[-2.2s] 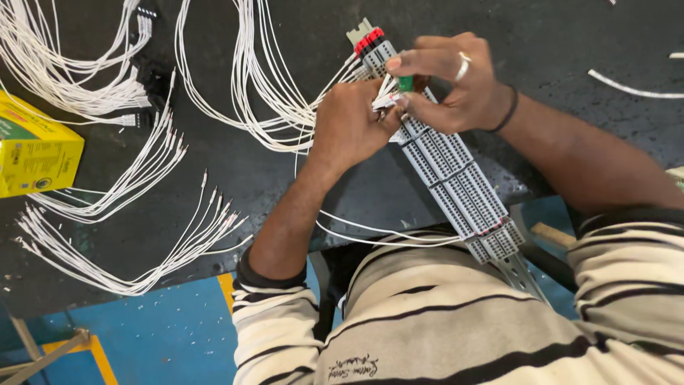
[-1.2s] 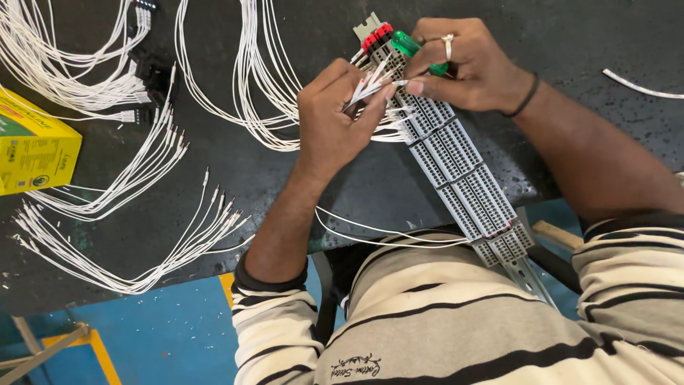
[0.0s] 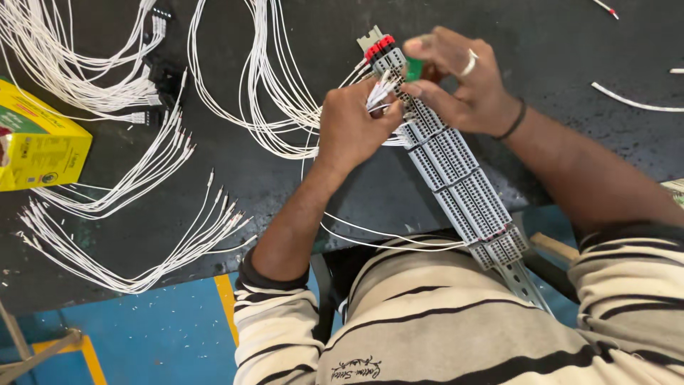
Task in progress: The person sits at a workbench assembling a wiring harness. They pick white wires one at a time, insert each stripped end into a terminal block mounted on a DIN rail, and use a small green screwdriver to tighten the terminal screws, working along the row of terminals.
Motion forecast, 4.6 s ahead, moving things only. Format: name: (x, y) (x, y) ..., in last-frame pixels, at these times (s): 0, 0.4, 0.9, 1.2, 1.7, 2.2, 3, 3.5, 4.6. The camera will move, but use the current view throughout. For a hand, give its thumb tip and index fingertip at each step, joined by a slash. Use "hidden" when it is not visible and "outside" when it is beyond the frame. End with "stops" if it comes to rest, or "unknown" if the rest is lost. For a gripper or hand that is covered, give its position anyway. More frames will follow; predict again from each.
small green screwdriver: (413, 71) (459, 50) (419, 57) (420, 57) (429, 54) (417, 77) (450, 54) (471, 39) (423, 60)
left hand: (399, 104)/(387, 101) (374, 83)/(375, 74) (393, 97)/(380, 94) (390, 93)/(381, 85) (404, 130)/(396, 120) (405, 130)/(398, 119) (404, 135)/(400, 120) (413, 120)/(404, 108) (403, 114)/(393, 107)
right hand: (410, 88)/(413, 48) (455, 22)/(442, 32) (414, 92)/(415, 79) (405, 93)/(410, 79) (424, 75)/(427, 13) (413, 98)/(404, 50) (410, 114)/(411, 105) (447, 46)/(454, 32) (424, 84)/(414, 75)

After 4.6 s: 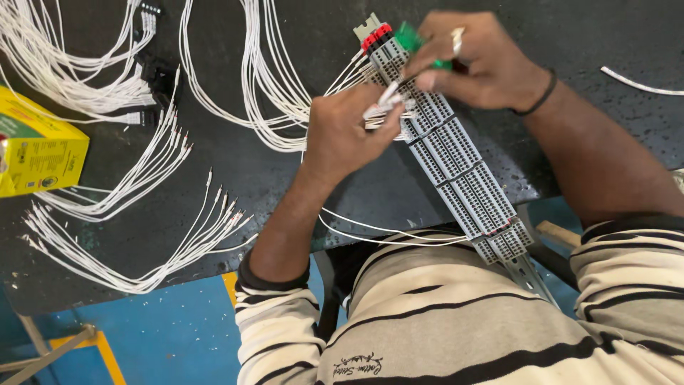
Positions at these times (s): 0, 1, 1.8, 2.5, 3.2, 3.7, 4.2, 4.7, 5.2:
small green screwdriver: (421, 49) (408, 85) (454, 21) (413, 62) (421, 44) (427, 29) (455, 31) (415, 43) (433, 22)
left hand: (401, 107)/(390, 100) (402, 116)/(391, 106) (390, 94)/(386, 83) (391, 92)/(378, 85) (392, 102)/(389, 84) (399, 93)/(390, 82) (384, 79)/(374, 73) (392, 95)/(382, 79) (387, 98)/(376, 94)
right hand: (422, 75)/(412, 65) (405, 104)/(397, 95) (451, 31)/(440, 25) (410, 85)/(409, 80) (390, 90)/(380, 84) (408, 56)/(415, 33) (440, 27)/(441, 37) (403, 79)/(407, 69) (439, 27)/(423, 3)

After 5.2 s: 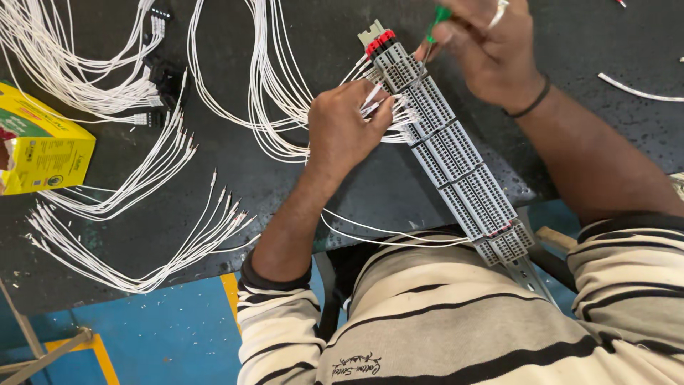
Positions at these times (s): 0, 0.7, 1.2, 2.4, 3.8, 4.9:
small green screwdriver: (436, 27) (410, 40) (408, 64) (420, 62) (429, 51) (425, 56)
left hand: (390, 101)/(379, 97) (395, 95)/(387, 88) (399, 95)/(392, 81) (402, 104)/(405, 83) (409, 115)/(405, 104) (402, 112)/(396, 80)
right hand: (441, 31)/(426, 8) (407, 59)/(405, 12) (403, 76)/(403, 40) (424, 102)/(418, 85) (427, 65)/(433, 8) (424, 91)/(420, 82)

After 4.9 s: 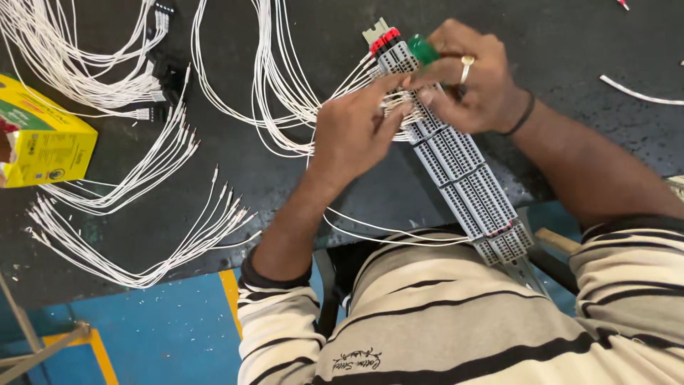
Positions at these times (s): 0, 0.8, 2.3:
small green screwdriver: (427, 56) (436, 52) (498, 5)
left hand: (404, 111)/(398, 79) (398, 92)/(395, 80) (401, 113)/(393, 108)
right hand: (425, 90)/(422, 81) (415, 93)/(419, 72) outside

